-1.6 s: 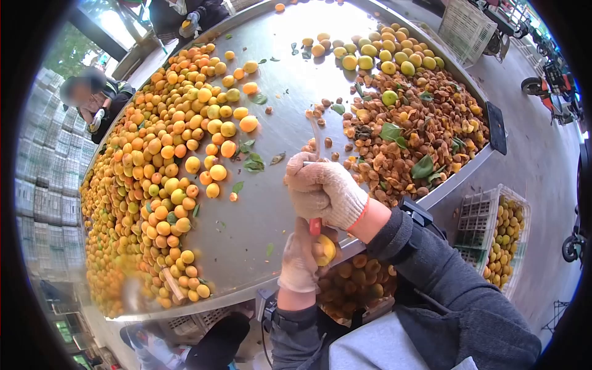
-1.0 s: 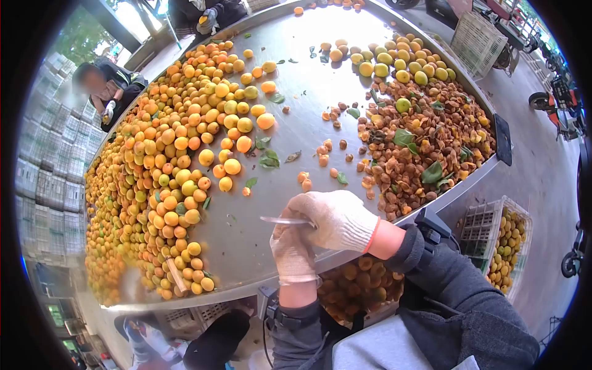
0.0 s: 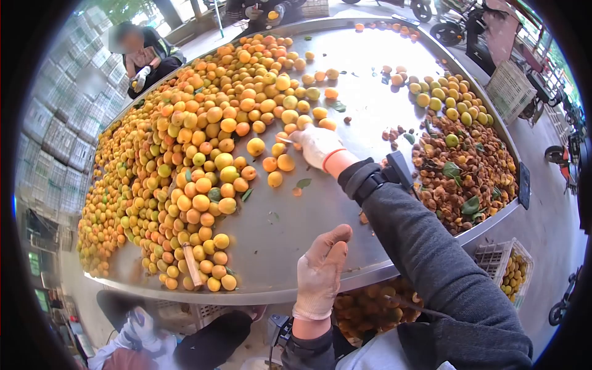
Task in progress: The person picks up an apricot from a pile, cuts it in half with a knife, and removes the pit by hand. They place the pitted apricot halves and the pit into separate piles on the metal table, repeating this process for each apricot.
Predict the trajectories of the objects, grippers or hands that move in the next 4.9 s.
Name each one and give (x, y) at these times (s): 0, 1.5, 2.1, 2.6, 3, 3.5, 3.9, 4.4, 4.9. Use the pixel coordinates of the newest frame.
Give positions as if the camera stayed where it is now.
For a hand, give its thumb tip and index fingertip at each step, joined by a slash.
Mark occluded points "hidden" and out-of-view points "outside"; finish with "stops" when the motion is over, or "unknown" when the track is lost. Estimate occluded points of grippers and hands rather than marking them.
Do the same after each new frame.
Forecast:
curved knife with red handle: (289, 141) (375, 228) (362, 223) (412, 212) (421, 191) (429, 194) (397, 230) (407, 177) (274, 156)
orange apricot: (298, 142) (358, 214) (376, 219) (385, 216) (391, 213) (381, 225) (376, 226) hidden hidden
left hand: (343, 242)/(347, 230) (362, 221)/(352, 204) (386, 226)/(369, 204) (391, 224)/(377, 201) (394, 230)/(383, 204) (386, 229)/(372, 203) (394, 233)/(382, 213) (393, 258)/(376, 224) (281, 231)/(286, 215)
right hand: (305, 147)/(300, 141) (375, 239)/(365, 229) (375, 243)/(365, 242) (399, 232)/(390, 204) (408, 195)/(392, 200) (412, 215)/(402, 204) (398, 238)/(391, 225) (400, 196)/(397, 180) (288, 169)/(278, 154)

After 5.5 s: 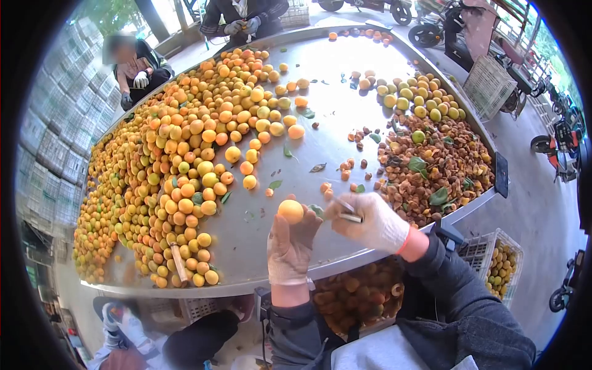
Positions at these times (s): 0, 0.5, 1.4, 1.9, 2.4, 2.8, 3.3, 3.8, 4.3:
curved knife with red handle: (348, 211) (339, 223) (345, 227) (359, 191) (387, 190) (408, 163) (381, 162) (414, 151) (358, 197)
yellow-orange apricot: (290, 212) (321, 209) (303, 216) (331, 217) (318, 214) (339, 214) (341, 217) (336, 221) (330, 200)
left hand: (279, 218)/(290, 199) (313, 212)/(319, 199) (319, 223)/(305, 200) (333, 221)/(321, 205) (323, 217)/(308, 197) (346, 218)/(333, 201) (352, 223)/(341, 203) (331, 210)/(332, 202) (317, 205)/(323, 192)
right hand: (336, 225)/(329, 214) (341, 228)/(331, 221) (346, 242)/(341, 241) (344, 210)/(339, 211) (368, 200)/(361, 194) (366, 164)/(361, 150) (367, 145)/(364, 137) (389, 157)/(383, 152) (342, 200)/(339, 190)

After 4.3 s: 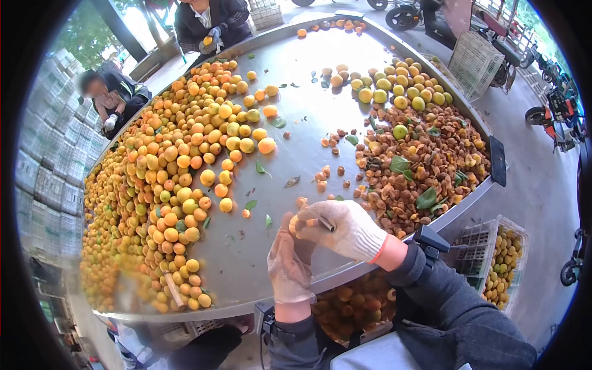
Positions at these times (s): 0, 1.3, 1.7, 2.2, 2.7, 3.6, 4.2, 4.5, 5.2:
curved knife with red handle: (324, 221) (311, 234) (322, 156) (253, 147) (343, 198) (308, 252) (300, 245) (339, 209) (339, 246)
yellow-orange apricot: (298, 224) (293, 236) hidden hidden hidden hidden hidden hidden hidden
large orange apricot: (266, 145) (266, 145) (266, 145) (252, 156) (269, 247) (278, 240) (291, 242) (278, 239) (277, 249)
left hand: (282, 233)/(291, 215) (301, 239)/(269, 220) (334, 299)/(334, 273) (279, 265)/(267, 243) (266, 263)/(267, 234) (283, 250)/(273, 226) (301, 247)/(279, 223) (285, 247)/(263, 225) (252, 246)/(272, 227)
right hand: (306, 227)/(303, 215) (301, 247)/(303, 238) (308, 175)/(309, 169) (255, 164)/(251, 146) (321, 201)/(314, 183) (309, 261)/(296, 254) (302, 268)/(298, 266) (318, 244)/(314, 237) (329, 264)/(315, 251)

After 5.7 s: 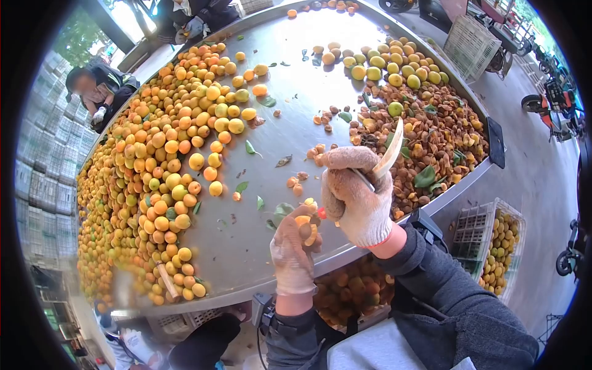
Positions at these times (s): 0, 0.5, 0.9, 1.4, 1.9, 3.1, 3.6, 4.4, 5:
curved knife with red handle: (377, 168) (317, 217) (312, 204) (268, 236) (290, 176) (304, 253) (307, 242) (332, 225) (327, 185)
large orange apricot: (306, 227) (304, 228) (282, 220) (269, 222) hidden hidden hidden hidden hidden
small yellow apricot: (216, 189) (216, 189) (216, 189) (216, 189) (216, 189) (275, 221) (284, 223) (272, 222) (289, 217)
left hand: (283, 215)/(307, 209) (292, 218)/(311, 214) (263, 216)/(277, 200) (259, 220)/(268, 206) (239, 257)/(249, 235) (257, 246)/(256, 220) (277, 236)/(267, 213) (277, 233)/(258, 211) (261, 229)/(268, 206)
right hand: (336, 173)/(327, 161) (320, 169)/(316, 155) (292, 213)/(289, 202) (285, 235)/(281, 224) (279, 191)/(285, 179) (295, 266)/(283, 257) (306, 251)/(293, 245) (325, 237)/(311, 235) (310, 206)/(301, 207)

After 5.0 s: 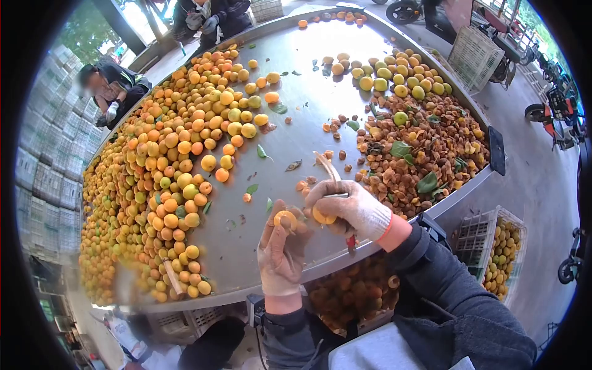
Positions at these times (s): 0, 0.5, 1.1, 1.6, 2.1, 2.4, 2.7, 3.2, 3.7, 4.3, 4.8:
curved knife with red handle: (337, 185) (384, 168) (351, 183) (315, 225) (320, 189) (333, 182) (350, 175) (351, 175) (315, 212) (324, 210) (312, 237)
small yellow apricot: (298, 218) (312, 226) (314, 224) (286, 221) (289, 231) hidden hidden hidden hidden hidden hidden
yellow apricot: (204, 288) (204, 288) (204, 288) (204, 288) (204, 288) (204, 288) (204, 288) (210, 276) (266, 228) (290, 228) (281, 225)
left hand: (274, 224)/(280, 204) (301, 222)/(312, 209) (308, 220)/(319, 207) (284, 222)/(287, 210) (272, 225)/(280, 213) (323, 241)/(329, 237) (282, 262)/(268, 252) (217, 276)/(205, 275) (264, 240)/(254, 219) (293, 237)/(283, 214) (280, 236)/(277, 212)
right hand: (321, 204)/(312, 205) (359, 158)/(354, 142) (341, 163)/(343, 151) (306, 229)/(299, 219) (333, 206)/(333, 191) (318, 196)/(316, 186) (328, 186)/(323, 177) (330, 186)/(324, 182) (301, 233)/(296, 228) (306, 228)/(299, 216) (311, 248)/(304, 245)

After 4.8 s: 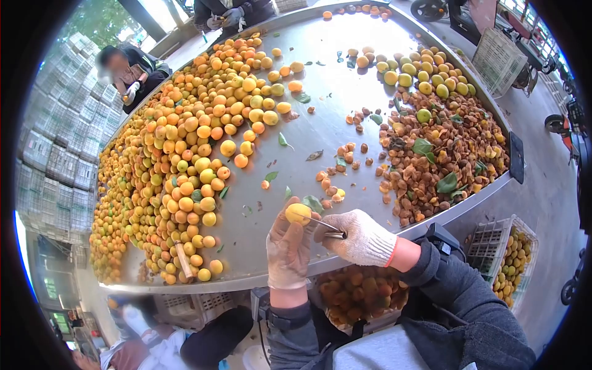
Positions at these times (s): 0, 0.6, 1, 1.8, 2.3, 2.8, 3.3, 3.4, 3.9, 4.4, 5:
curved knife with red handle: (328, 228) (329, 230) (315, 231) (338, 200) (363, 180) (416, 167) (403, 163) (398, 154) (352, 181) (334, 221) (424, 151)
yellow apricot: (298, 215) (307, 218) (309, 224) (308, 219) (308, 217) (345, 218) (344, 219) (340, 220) (307, 209) hidden hidden
left hand: (296, 225)/(295, 200) (324, 227)/(302, 205) (322, 233)/(306, 208) (339, 232)/(328, 206) (294, 213)/(301, 198) (336, 209)/(342, 201) (334, 212)/(335, 202) (333, 212)/(335, 204) (295, 209)/(301, 195) (316, 215)/(329, 209) (369, 228)/(354, 218)
right hand: (327, 240)/(319, 236) (329, 229)/(322, 226) (325, 257)/(315, 257) (336, 222)/(331, 207) (346, 185)/(337, 181) (369, 174)/(367, 158) (360, 174)/(357, 162) (371, 156)/(370, 142) (330, 186)/(326, 177) (333, 227)/(325, 217) (402, 149)/(397, 154)

